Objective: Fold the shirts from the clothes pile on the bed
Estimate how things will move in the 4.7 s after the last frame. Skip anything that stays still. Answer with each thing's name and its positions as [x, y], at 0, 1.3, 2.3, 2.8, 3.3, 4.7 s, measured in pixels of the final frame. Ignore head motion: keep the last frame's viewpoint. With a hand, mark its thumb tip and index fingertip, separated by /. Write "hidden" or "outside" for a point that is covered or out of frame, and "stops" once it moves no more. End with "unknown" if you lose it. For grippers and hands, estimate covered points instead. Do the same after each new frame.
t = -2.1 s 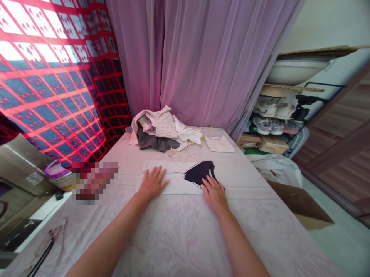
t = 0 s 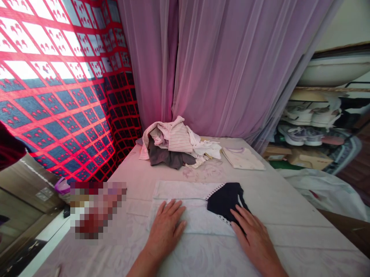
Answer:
white printed T-shirt with navy sleeves: [202, 206] [202, 206] [202, 207] [202, 209] [202, 211] [227, 205]
left hand: [184, 223]/[186, 209] [152, 199]/[149, 198] [158, 202]/[156, 201] [154, 197]/[155, 190] [150, 192]/[162, 189] [190, 199]/[185, 197]
right hand: [233, 224]/[229, 211] [233, 222]/[231, 210] [234, 222]/[231, 209] [157, 216]/[164, 193] [158, 198]/[160, 191] [253, 203]/[251, 198]

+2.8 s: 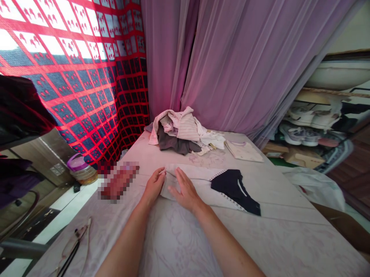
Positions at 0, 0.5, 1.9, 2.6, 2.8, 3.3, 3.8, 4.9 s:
white printed T-shirt with navy sleeves: [206, 188] [206, 188] [227, 188] [231, 188] [232, 187] [216, 149] [214, 190] [212, 190]
left hand: [167, 173]/[166, 169] [164, 168]/[173, 168] [198, 177]/[192, 177] [220, 176]/[218, 177] [225, 173]/[222, 171] [227, 161]/[227, 159] [194, 185]/[191, 188] [205, 209]/[201, 213]
right hand: [170, 188]/[174, 171] [170, 174]/[171, 170] [251, 185]/[249, 182] [274, 188]/[270, 186] [274, 187]/[270, 186] [271, 187]/[267, 185] [251, 187]/[246, 183] [237, 192]/[234, 187]

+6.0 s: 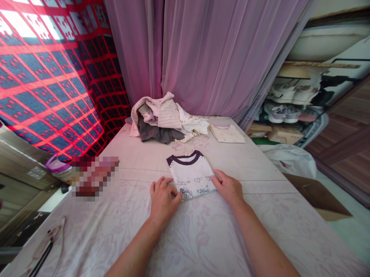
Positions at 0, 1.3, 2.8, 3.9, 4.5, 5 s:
white printed T-shirt with navy sleeves: [192, 175] [192, 183] [192, 180] [193, 183] stops
left hand: [179, 193]/[177, 198] [170, 170]/[171, 170] [194, 194]/[188, 174] [173, 203]/[175, 198] [168, 209]/[173, 203] [168, 206]/[174, 199]
right hand: [213, 176]/[212, 172] [214, 165]/[213, 165] [201, 176]/[199, 166] [209, 195]/[203, 189] [211, 196]/[205, 195] [208, 199]/[205, 195]

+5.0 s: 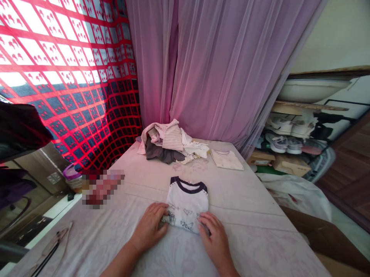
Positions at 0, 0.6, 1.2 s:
left hand: [162, 224]/[167, 219] [166, 217]/[167, 216] [167, 218]/[172, 211]

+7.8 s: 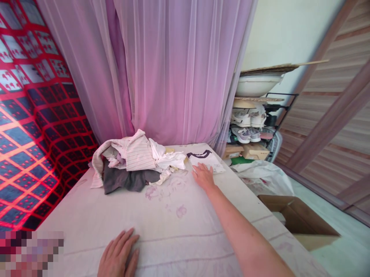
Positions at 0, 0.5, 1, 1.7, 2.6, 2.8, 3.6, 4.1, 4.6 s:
plain white garment: [170, 158] [170, 158] [170, 158] [170, 158] [170, 158] [170, 158] [170, 158] [167, 162] [168, 185]
left hand: [135, 252]/[138, 238] [135, 248]/[138, 235] [134, 250]/[139, 236] [135, 253]/[139, 239] [135, 256]/[140, 241] [135, 257]/[140, 242] [112, 245]/[117, 232] stops
right hand: [192, 172]/[192, 167] [202, 214]/[197, 208] [205, 229]/[198, 225] [205, 230]/[199, 225] [205, 233]/[201, 226] [206, 233]/[201, 226] [169, 180]/[169, 170] [164, 169]/[164, 161] [174, 209]/[175, 213]

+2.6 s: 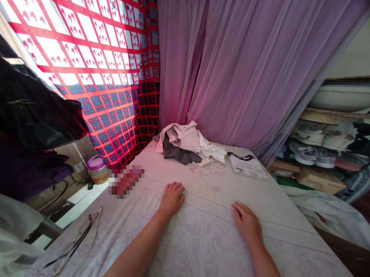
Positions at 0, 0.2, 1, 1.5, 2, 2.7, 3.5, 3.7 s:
plain white garment: [212, 151] [212, 151] [212, 151] [208, 151] [210, 165] [210, 187] [212, 134] [209, 149]
left hand: [183, 195]/[185, 190] [183, 195]/[185, 190] [173, 181]/[173, 178] [174, 181]/[174, 178] [175, 181]/[175, 178] [176, 182]/[177, 180] [177, 182]/[177, 180] [172, 179]/[171, 174]
right hand: [235, 208]/[231, 205] [235, 209]/[231, 205] [211, 162]/[211, 155] [207, 154]/[207, 148] [215, 179]/[213, 184] [209, 175]/[211, 170] [230, 127]/[229, 123] [236, 152]/[234, 149]

